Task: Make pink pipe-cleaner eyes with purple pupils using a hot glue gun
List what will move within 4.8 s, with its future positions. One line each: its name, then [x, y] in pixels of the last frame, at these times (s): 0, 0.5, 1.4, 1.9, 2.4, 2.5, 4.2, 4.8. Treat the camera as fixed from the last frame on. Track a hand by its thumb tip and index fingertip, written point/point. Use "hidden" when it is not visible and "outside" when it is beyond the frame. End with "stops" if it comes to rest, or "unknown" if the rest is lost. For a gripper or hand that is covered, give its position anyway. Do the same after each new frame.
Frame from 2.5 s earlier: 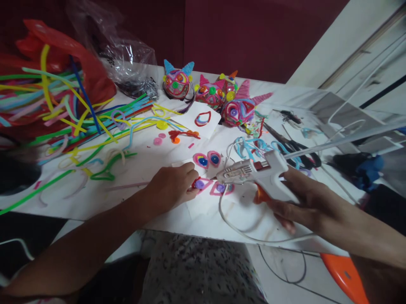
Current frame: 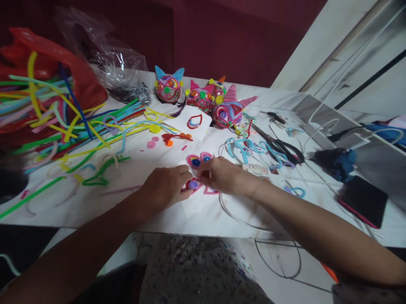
right hand: [203, 178]/[199, 182] [196, 180]/[198, 180] [196, 181]/[196, 180] [198, 180]/[197, 180] [197, 181]/[196, 182] [198, 181]/[197, 181] [300, 188]/[290, 192] [273, 192]/[278, 182]

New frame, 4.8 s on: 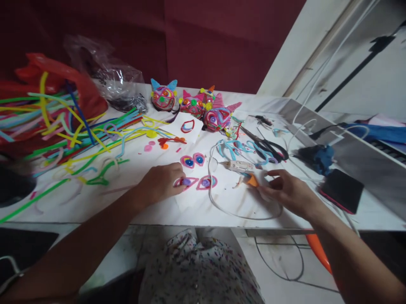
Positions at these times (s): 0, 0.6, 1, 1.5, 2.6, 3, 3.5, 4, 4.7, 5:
white hot glue gun with orange trigger: [254, 171] [253, 164] [232, 169] [234, 176] [233, 184] [231, 185] [240, 182] [259, 181] [262, 178] [256, 176]
right hand: [258, 186]/[264, 178] [262, 184]/[264, 176] [236, 190]/[242, 181] [240, 198]/[244, 188] [238, 207]/[245, 195] [235, 209]/[242, 197] [243, 208]/[252, 193] [266, 198]/[269, 197] [270, 191]/[272, 187] [259, 195]/[255, 190]

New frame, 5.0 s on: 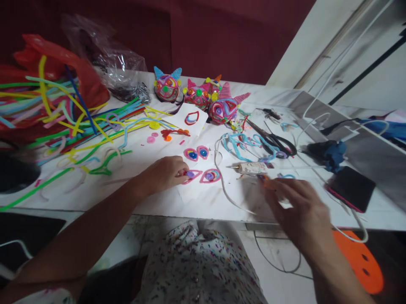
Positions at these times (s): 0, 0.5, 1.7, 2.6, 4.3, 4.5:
white hot glue gun with orange trigger: [263, 171] [265, 173] [265, 172] hidden [223, 199] [219, 200]
right hand: [265, 189]/[260, 184] [195, 194]/[187, 182] [274, 179]/[280, 176] unknown

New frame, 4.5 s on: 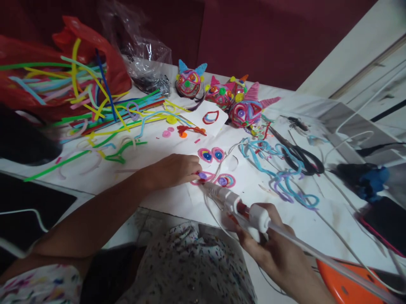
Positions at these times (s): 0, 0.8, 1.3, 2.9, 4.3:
white hot glue gun with orange trigger: [234, 209] [229, 209] [231, 210] [244, 208] [277, 184]
right hand: [239, 227]/[244, 223] [233, 226]/[236, 219] [236, 227]/[237, 217] [245, 227]/[243, 217] [288, 193]/[288, 199]

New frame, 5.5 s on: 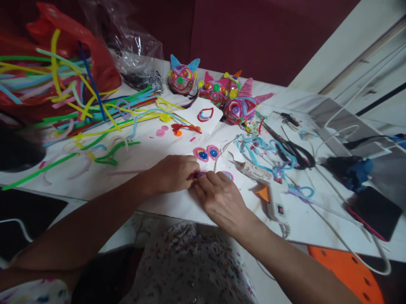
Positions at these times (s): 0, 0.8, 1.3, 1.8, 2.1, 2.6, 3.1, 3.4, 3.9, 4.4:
right hand: [197, 185]/[196, 189] [203, 185]/[200, 189] [203, 201]/[197, 187] [208, 190]/[201, 186] [208, 178]/[205, 182] [205, 180]/[205, 182] [205, 180]/[206, 187] stops

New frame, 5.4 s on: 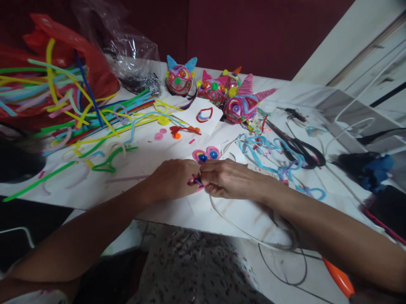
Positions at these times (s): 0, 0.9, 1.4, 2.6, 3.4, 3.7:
left hand: [195, 182]/[190, 184] [197, 182]/[193, 183] [195, 184]/[192, 184] [191, 189]/[196, 183] [192, 187]/[200, 183] [193, 187]/[203, 184]
right hand: [206, 184]/[205, 190] [205, 182]/[200, 177] [206, 181]/[201, 175] [215, 189]/[202, 175] [209, 190]/[200, 174] [210, 192]/[198, 171]

